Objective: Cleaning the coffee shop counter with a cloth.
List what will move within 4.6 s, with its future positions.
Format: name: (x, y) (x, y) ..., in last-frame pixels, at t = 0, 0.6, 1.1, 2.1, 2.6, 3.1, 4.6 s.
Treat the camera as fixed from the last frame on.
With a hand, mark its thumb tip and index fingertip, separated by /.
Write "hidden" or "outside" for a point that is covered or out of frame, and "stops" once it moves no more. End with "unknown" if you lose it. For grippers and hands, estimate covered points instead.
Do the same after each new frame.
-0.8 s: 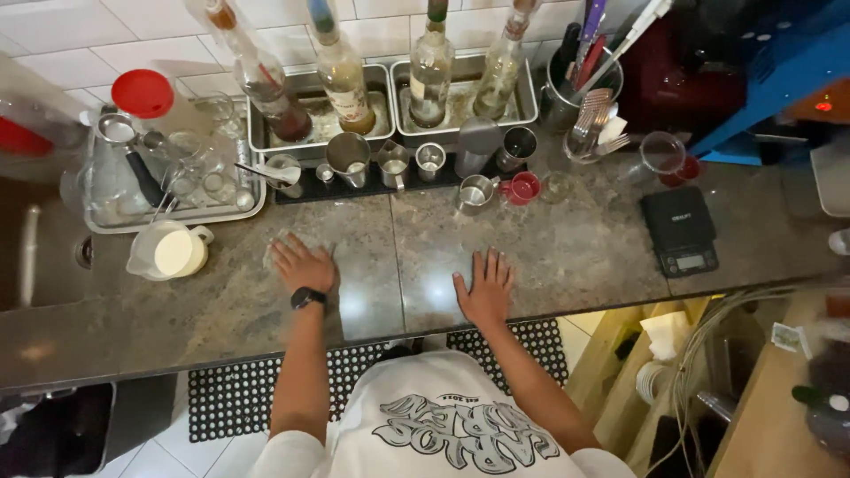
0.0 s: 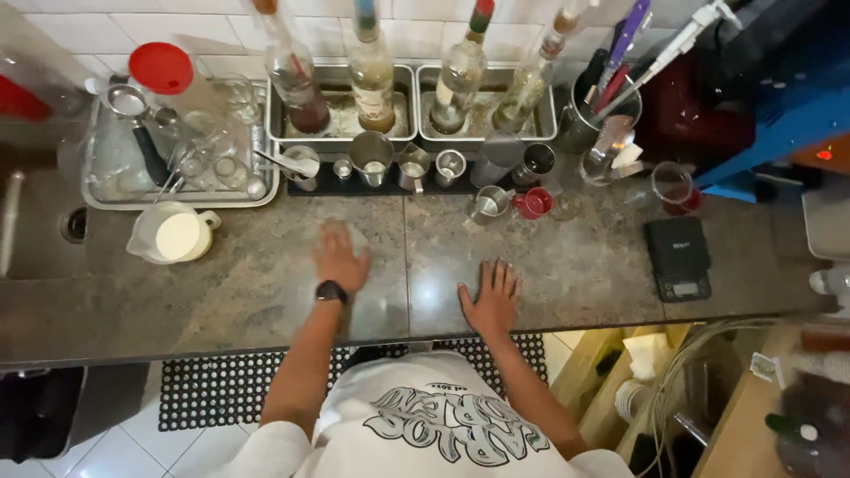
green checked cloth: (341, 243) (320, 239) (336, 243) (370, 252) (376, 252) (381, 252) (382, 256)
left hand: (370, 247)/(341, 224) (357, 257)/(337, 224) (341, 294)/(327, 254) (394, 268)/(375, 234) (399, 266)/(380, 233) (400, 267)/(381, 234) (385, 203)/(357, 170)
right hand: (459, 284)/(484, 261) (458, 284)/(485, 261) (466, 287)/(493, 263) (673, 290)/(671, 299) (669, 294)/(657, 305) (518, 222)/(557, 195) (447, 272)/(450, 258)

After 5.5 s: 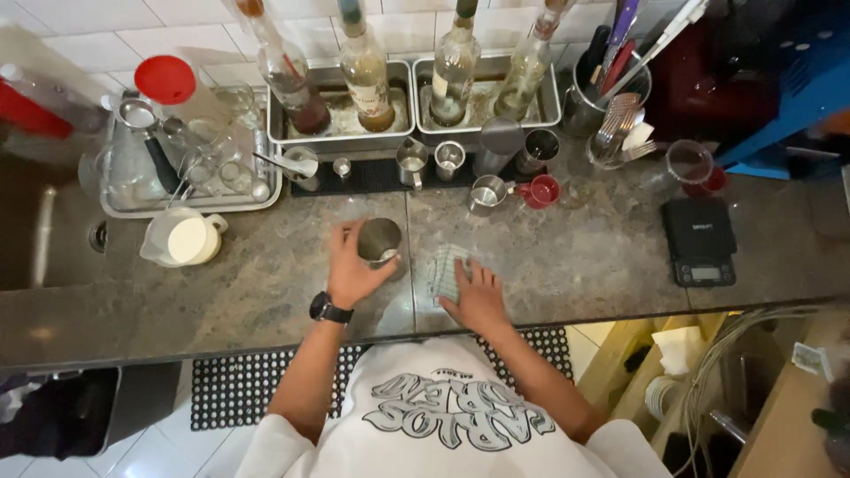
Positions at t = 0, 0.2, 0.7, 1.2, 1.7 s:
green checked cloth: (453, 272) (440, 278) (445, 282) (449, 286) (454, 290)
steel shaker tin: (380, 242) (402, 257) (425, 257) (413, 252) (389, 222)
outer steel shaker tin: hidden hidden (439, 276) (436, 265) (443, 241)
left hand: (397, 261)/(367, 217) (418, 281)/(394, 231) (422, 289)/(418, 283) (418, 284)/(416, 279) (391, 250)/(376, 245)
right hand: (440, 301)/(458, 261) (423, 300)/(442, 248) (424, 293)/(448, 249) (423, 289)/(435, 239) (433, 267)/(453, 225)

